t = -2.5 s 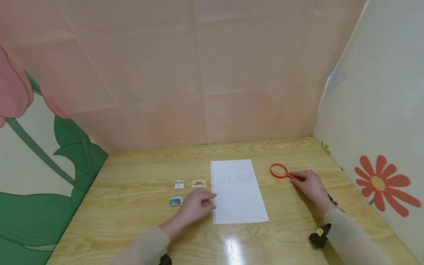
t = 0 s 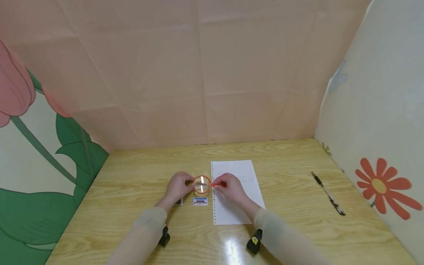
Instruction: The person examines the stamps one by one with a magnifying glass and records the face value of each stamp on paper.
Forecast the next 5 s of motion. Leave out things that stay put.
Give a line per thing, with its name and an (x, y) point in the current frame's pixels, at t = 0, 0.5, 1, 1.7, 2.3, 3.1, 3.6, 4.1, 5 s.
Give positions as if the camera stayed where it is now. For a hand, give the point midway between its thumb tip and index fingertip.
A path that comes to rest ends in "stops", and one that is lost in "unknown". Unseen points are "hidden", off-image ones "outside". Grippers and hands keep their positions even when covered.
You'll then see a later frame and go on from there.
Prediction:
red magnifying glass: (207, 185) (206, 185) (206, 185) (207, 185) (234, 183) (280, 174) stops
right hand: (222, 186) (221, 186) (222, 186) (222, 187) (249, 185) (294, 178) (297, 179) (297, 179) (317, 174)

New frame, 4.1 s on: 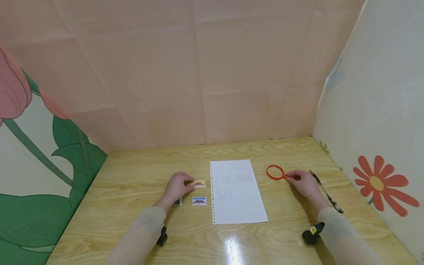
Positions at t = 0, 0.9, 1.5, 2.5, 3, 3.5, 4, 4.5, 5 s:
black pen: (326, 191) (326, 191) (326, 191) (326, 191) (320, 189) (301, 188) (282, 193) (270, 186) (263, 178)
left hand: (202, 184) (202, 184) (202, 184) (202, 184) (202, 184) (203, 183) (223, 193) (237, 207) (238, 210)
right hand: (295, 177) (315, 172) (323, 177) (326, 178) (318, 176) (298, 174) (277, 181) (263, 180) (255, 178)

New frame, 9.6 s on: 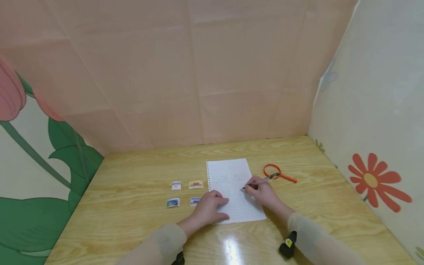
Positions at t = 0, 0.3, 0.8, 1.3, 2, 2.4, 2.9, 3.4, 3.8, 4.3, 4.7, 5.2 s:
black pen: (260, 181) (259, 180) (261, 180) (263, 179) (265, 183) (267, 180) (264, 179) (267, 179) (269, 180) stops
right hand: (253, 188) (253, 186) (256, 186) (257, 186) (259, 192) (260, 187) (258, 185) (260, 185) (263, 185) stops

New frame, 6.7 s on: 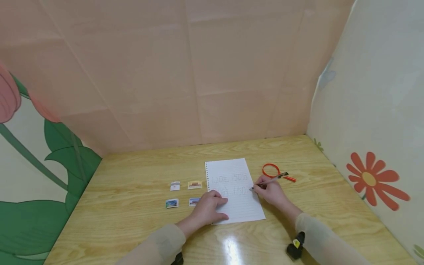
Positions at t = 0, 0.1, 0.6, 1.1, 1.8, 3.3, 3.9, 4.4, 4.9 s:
black pen: (270, 181) (270, 182) (274, 182) (275, 181) (285, 185) (307, 188) (314, 185) stops
right hand: (264, 187) (264, 189) (268, 189) (267, 186) (273, 182) (303, 173) (312, 171) stops

